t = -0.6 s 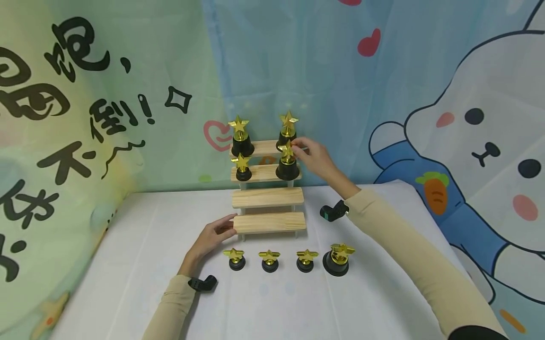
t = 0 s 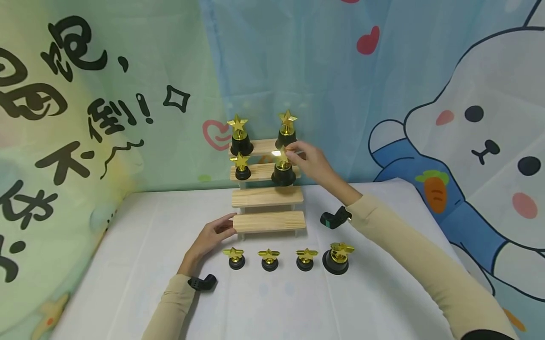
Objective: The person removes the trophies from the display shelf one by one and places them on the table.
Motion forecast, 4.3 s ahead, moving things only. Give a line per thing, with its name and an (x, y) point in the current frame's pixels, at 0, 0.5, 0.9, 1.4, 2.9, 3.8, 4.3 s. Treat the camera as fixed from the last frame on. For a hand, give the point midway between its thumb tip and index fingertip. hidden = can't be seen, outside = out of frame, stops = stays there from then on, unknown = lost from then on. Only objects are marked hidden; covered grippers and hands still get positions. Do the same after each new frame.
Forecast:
large gold star trophy: (283, 167) (268, 187) (246, 225) (234, 264) (233, 292) stops
right hand: (296, 152) (282, 170) (261, 207) (247, 246) (244, 280) (247, 252) (267, 165)

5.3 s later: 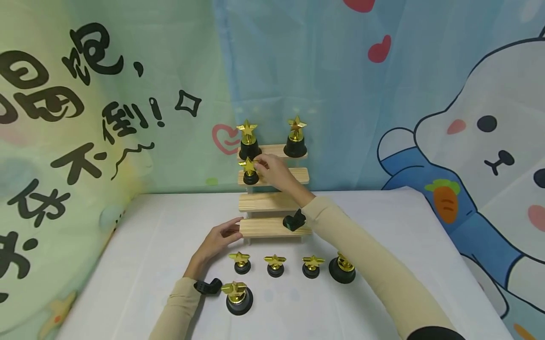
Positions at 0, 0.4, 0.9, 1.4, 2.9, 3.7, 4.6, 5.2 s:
small gold star trophy: (250, 172) (253, 176) (260, 198) (270, 244) (275, 301) stops
right hand: (265, 164) (268, 169) (277, 191) (287, 234) (292, 292) (294, 292) (322, 186) (318, 129)

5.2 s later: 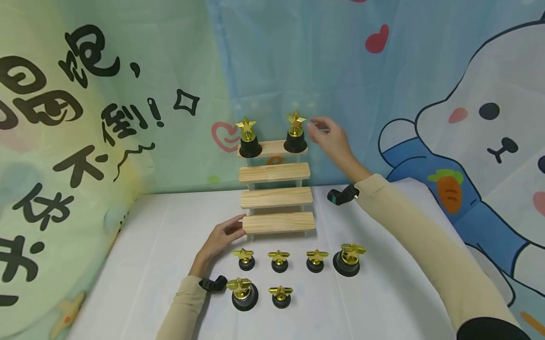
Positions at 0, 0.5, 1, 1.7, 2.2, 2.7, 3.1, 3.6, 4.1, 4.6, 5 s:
large gold star trophy: (295, 132) (295, 132) (295, 133) (299, 134) (295, 153) (299, 189) (308, 228) (317, 269) (321, 291) stops
right hand: (318, 123) (308, 120) (308, 120) (312, 122) (309, 139) (313, 173) (325, 209) (333, 248) (335, 270) (335, 278) (337, 283)

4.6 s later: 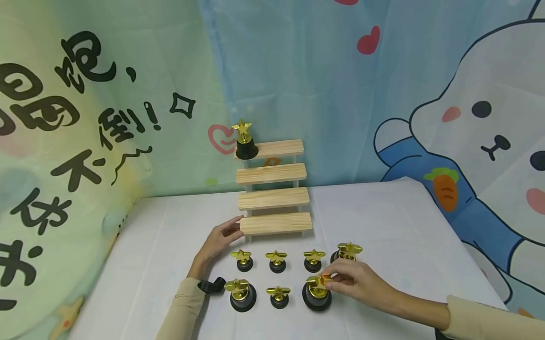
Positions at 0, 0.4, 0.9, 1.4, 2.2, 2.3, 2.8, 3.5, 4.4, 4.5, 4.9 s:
right hand: (331, 277) (333, 282) (333, 281) (333, 279) (338, 266) (337, 263) (327, 239) (302, 183) (269, 125) (266, 123) (259, 124)

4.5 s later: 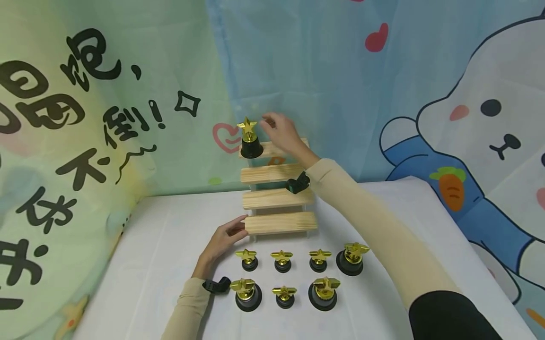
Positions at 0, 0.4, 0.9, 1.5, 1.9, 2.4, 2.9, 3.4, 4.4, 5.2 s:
large gold star trophy: (250, 138) (250, 138) (249, 138) (249, 142) (254, 156) (266, 175) (284, 206) (314, 236) (363, 273) (357, 289)
right hand: (272, 122) (264, 122) (263, 126) (262, 130) (266, 141) (279, 158) (300, 188) (334, 218) (383, 254) (374, 275)

